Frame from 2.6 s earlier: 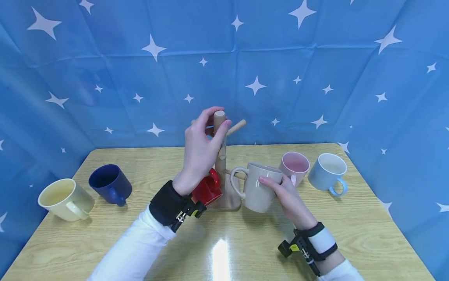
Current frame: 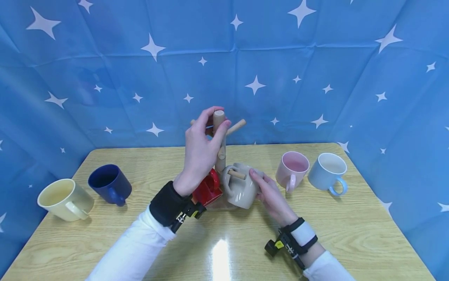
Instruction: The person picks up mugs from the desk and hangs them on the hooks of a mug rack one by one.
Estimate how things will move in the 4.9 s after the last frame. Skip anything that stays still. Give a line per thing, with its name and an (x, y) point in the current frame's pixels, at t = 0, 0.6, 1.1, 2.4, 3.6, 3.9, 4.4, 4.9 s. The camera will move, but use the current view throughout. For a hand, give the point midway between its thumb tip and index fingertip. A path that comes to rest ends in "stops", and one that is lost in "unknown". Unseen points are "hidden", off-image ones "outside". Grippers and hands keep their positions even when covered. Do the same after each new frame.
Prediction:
right hand: (248, 170) (246, 170) (246, 170) (260, 145) (235, 117) (234, 121) (234, 123) (238, 125)

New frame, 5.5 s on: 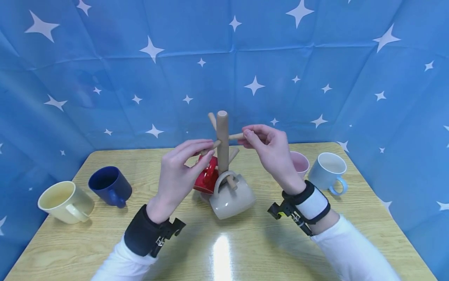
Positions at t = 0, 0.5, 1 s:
left hand: (213, 150) (205, 145) unknown

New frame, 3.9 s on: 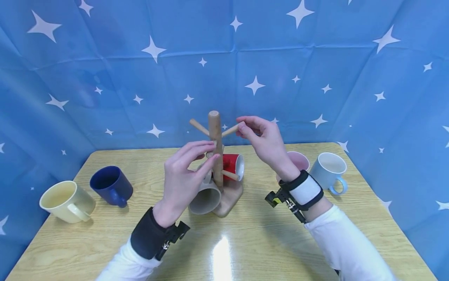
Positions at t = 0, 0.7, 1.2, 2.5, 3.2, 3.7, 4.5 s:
gray mug: (206, 198) (199, 188) (195, 179) (200, 177) stops
red mug: (232, 167) (232, 167) (235, 170) (240, 175) stops
left hand: (217, 153) (207, 146) (199, 141) (186, 144) (179, 162) (180, 167) (181, 167)
right hand: (236, 124) (237, 128) (237, 132) (265, 145) (290, 159) (298, 166) (293, 179)

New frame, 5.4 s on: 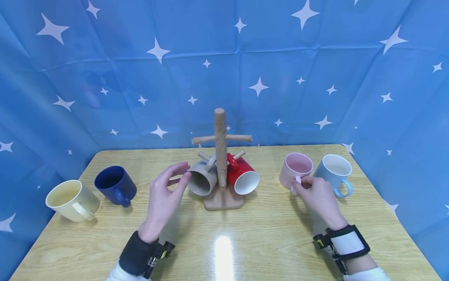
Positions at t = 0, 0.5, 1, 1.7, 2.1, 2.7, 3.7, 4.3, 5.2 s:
pink mug: (296, 171) (292, 171) (293, 170) (297, 174) (295, 177) (295, 176) (257, 187) (239, 190) (231, 193)
left hand: (188, 169) (189, 169) (191, 170) (192, 171) (193, 171) (205, 167) (228, 167) (230, 174) (232, 178)
right hand: (293, 184) (292, 183) (300, 175) (313, 173) (315, 174) (307, 167) (277, 168) (266, 174) (256, 182)

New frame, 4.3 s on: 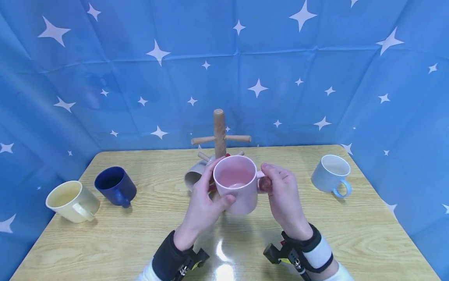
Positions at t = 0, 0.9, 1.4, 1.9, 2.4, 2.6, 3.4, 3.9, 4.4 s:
pink mug: (236, 184) (228, 189) (226, 189) (222, 187) (212, 187) (209, 186) (200, 187) (198, 190) (198, 194)
left hand: (229, 173) (232, 178) (229, 178) (225, 176) (216, 175) (213, 174) (202, 174) (199, 179) (198, 182)
right hand: (265, 174) (255, 182) (253, 181) (249, 171) (247, 135) (238, 127) (216, 120) stops

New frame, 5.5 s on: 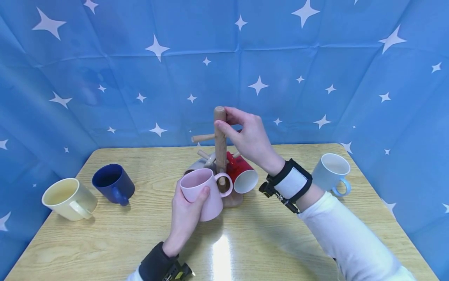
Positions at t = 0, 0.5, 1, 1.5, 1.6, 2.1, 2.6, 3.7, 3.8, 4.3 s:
pink mug: (201, 194) (203, 193) (205, 193) (207, 193) (208, 193) (211, 194) (212, 193) (219, 194) stops
left hand: (200, 182) (200, 182) (201, 182) (202, 183) (202, 183) (203, 185) (205, 185) (209, 185) (208, 185) (196, 174)
right hand: (217, 118) (217, 118) (217, 118) (217, 118) (217, 118) (217, 119) (217, 119) (220, 120) (223, 120) (255, 137)

